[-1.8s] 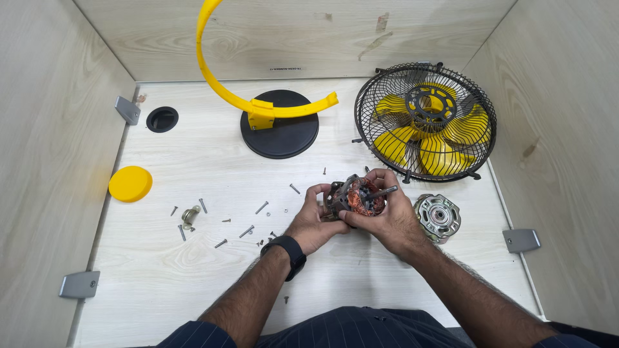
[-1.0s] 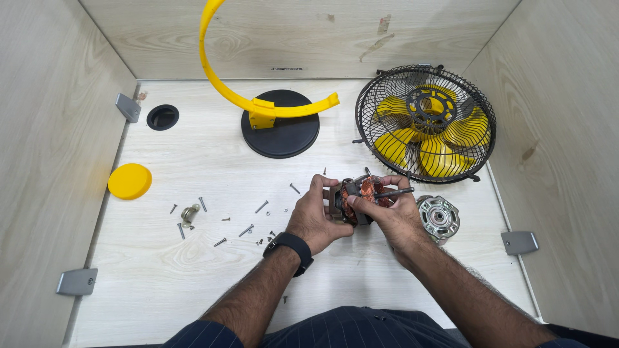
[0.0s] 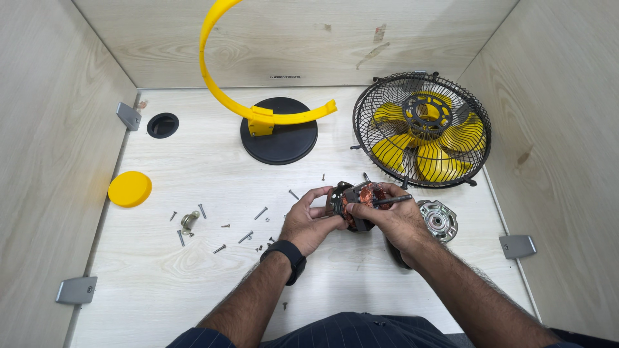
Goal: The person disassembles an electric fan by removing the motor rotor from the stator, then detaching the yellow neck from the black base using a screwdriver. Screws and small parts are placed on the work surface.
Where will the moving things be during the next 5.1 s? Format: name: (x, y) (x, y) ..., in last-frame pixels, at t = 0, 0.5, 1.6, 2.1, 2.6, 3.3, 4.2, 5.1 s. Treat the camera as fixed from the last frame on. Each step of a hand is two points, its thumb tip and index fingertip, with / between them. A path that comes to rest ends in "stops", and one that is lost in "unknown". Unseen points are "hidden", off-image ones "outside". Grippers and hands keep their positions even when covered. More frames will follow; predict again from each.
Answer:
motor stator with copper windings: (360, 206) (360, 204) (374, 203) (363, 207) (357, 214) (366, 205) (406, 190) (371, 202)
steel motor rotor with shaft: (380, 202) (377, 203) hidden (393, 202) (385, 207) (398, 198) (386, 186) (351, 203)
brass-tinted metal motor end cap: (336, 202) (335, 199) (347, 208) (338, 214) (330, 220) (337, 211) (313, 194) (330, 210)
silver metal motor end cap: (437, 221) (437, 221) (437, 221) (437, 221) (437, 221) (437, 221) hidden (427, 210)
left hand: (346, 222)/(331, 190) (336, 216)/(326, 188) (363, 193)/(354, 193) (345, 174)/(353, 196) (335, 179)/(345, 207) (349, 189)/(338, 200) (319, 173)/(321, 180) (314, 183)/(314, 197)
right hand: (351, 209)/(374, 194) (344, 215)/(369, 192) (373, 186)/(361, 198) (362, 192)/(356, 199) (356, 201)/(349, 199) (366, 187)/(353, 198) (413, 160)/(399, 175) (374, 178)/(365, 199)

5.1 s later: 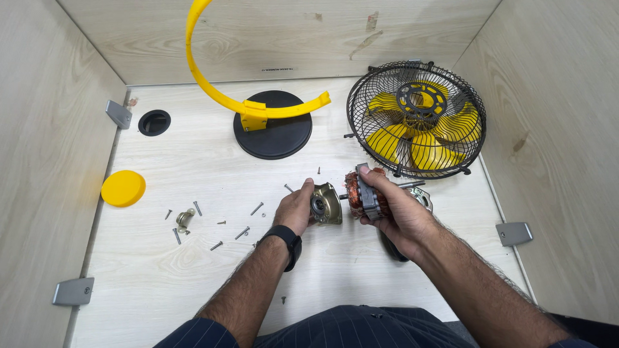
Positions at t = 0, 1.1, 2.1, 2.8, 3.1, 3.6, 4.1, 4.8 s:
motor stator with copper windings: (365, 194) (353, 200) (306, 188) (306, 187) (308, 189) (313, 191) (318, 199) (327, 212)
steel motor rotor with shaft: (344, 196) (377, 195) (302, 181) (302, 181) (304, 183) (309, 186) (317, 195) (334, 210)
brass-tinted metal motor end cap: (325, 204) (332, 216) (334, 212) (426, 211) (421, 206) stops
left hand: (308, 178)/(309, 192) (326, 169)/(319, 179) (288, 167)/(306, 174) (285, 169)/(302, 174) (288, 170)/(305, 177) (297, 177)/(308, 183) (307, 186)/(309, 192) (336, 209)/(317, 196)
right hand: (367, 170)/(359, 192) (343, 194)/(352, 197) (358, 236)/(353, 224) (454, 223)/(438, 220) (448, 217)/(431, 213) (425, 202)/(438, 209) (436, 201)/(454, 206) (344, 215)/(348, 206)

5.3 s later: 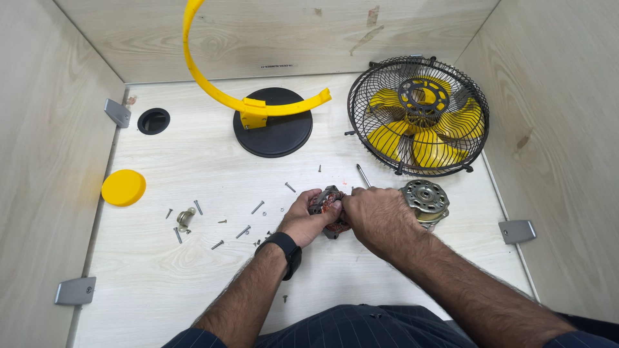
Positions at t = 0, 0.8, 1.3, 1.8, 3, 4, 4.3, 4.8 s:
steel motor rotor with shaft: (333, 205) (330, 203) (329, 207) (337, 195) (328, 192) (333, 178) (313, 198) (301, 202)
left hand: (338, 204)/(318, 195) (327, 205)/(323, 187) (347, 231)/(330, 187) (349, 212)/(329, 179) (309, 180)/(315, 204) (299, 160)/(314, 161) (254, 158)/(316, 151) (231, 167)/(308, 135)
right hand: (354, 220)/(365, 217) (334, 209)/(346, 207) (335, 204)/(342, 202) (361, 181)/(358, 183) (378, 184)/(375, 207) (374, 198)/(362, 216) (354, 211)/(348, 237) (334, 247)/(344, 248)

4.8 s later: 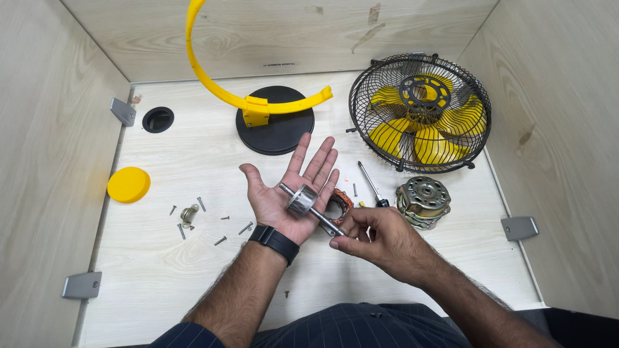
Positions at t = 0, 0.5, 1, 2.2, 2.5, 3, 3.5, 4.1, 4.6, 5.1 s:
steel motor rotor with shaft: (303, 201) (307, 192) (323, 181) (308, 205) (332, 185) (338, 187) stops
left hand: (233, 166)/(309, 135) (238, 163)/(321, 139) (247, 170)/(328, 161) (259, 164)/(304, 182) (316, 169)/(333, 165) (346, 181)/(341, 174) (332, 169)/(345, 173) (336, 174)/(344, 173) (328, 168)/(338, 162) (322, 177)/(330, 176)
right hand: (335, 245)/(345, 247) (346, 222)/(354, 223) (365, 198)/(355, 227) (328, 238)/(322, 244) (364, 212)/(351, 214) (360, 206)/(351, 222) (368, 198)/(355, 222) (366, 199)/(358, 228) (363, 205)/(350, 223) (368, 200)/(356, 211)

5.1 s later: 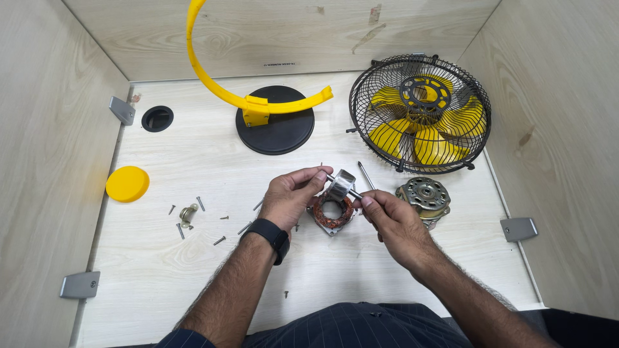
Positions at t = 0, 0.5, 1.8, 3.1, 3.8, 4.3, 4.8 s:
motor stator with copper windings: (332, 211) (332, 211) (329, 206) (332, 208) (323, 207) (327, 206) (331, 193)
steel motor rotor with shaft: (341, 186) (334, 185) (265, 166) (272, 175) stops
left hand: (322, 176)/(330, 175) (316, 173)/(316, 187) (251, 168)/(257, 183) (340, 241)/(328, 190) (326, 237)/(328, 194) (325, 234)/(326, 195) (337, 221)/(315, 191)
right hand: (368, 199)/(355, 211) (372, 202)/(370, 199) (343, 235)/(336, 190) (342, 233)/(340, 187) (339, 235)/(344, 202) (341, 230)/(342, 199) (339, 221)/(353, 196)

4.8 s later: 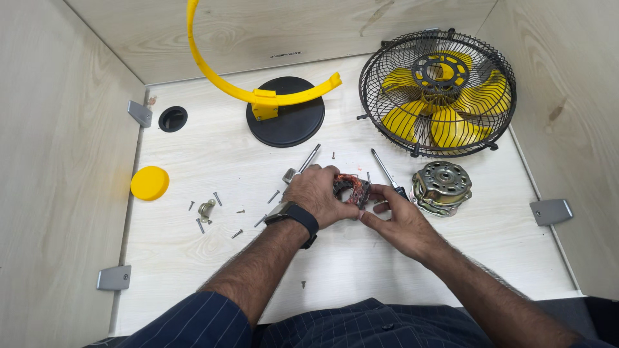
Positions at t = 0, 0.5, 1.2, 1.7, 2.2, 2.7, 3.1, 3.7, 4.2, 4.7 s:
motor stator with copper windings: (352, 191) (365, 194) (360, 195) (360, 199) (369, 194) (353, 186) (363, 194) (387, 178) (416, 187) (513, 203)
steel motor rotor with shaft: (293, 176) (293, 176) (293, 176) (293, 176) (293, 176) (293, 176) (293, 176) (306, 181) (330, 194) (336, 199)
left hand: (358, 217)/(334, 185) (356, 177)/(359, 194) (353, 214)/(348, 175) (351, 205)/(352, 180) (365, 184)/(350, 180) (324, 167)/(352, 172) (339, 167)/(354, 177) (316, 193)/(304, 177) (327, 182)/(324, 186) (325, 183)/(343, 194)
right hand: (360, 217)/(375, 189) (367, 205)/(376, 177) (370, 222)/(365, 172) (367, 224)/(368, 172) (384, 174)/(384, 199) (347, 226)/(368, 160) (361, 223)/(362, 167) (412, 174)/(384, 187) (412, 190)/(426, 170) (505, 202)/(536, 195)

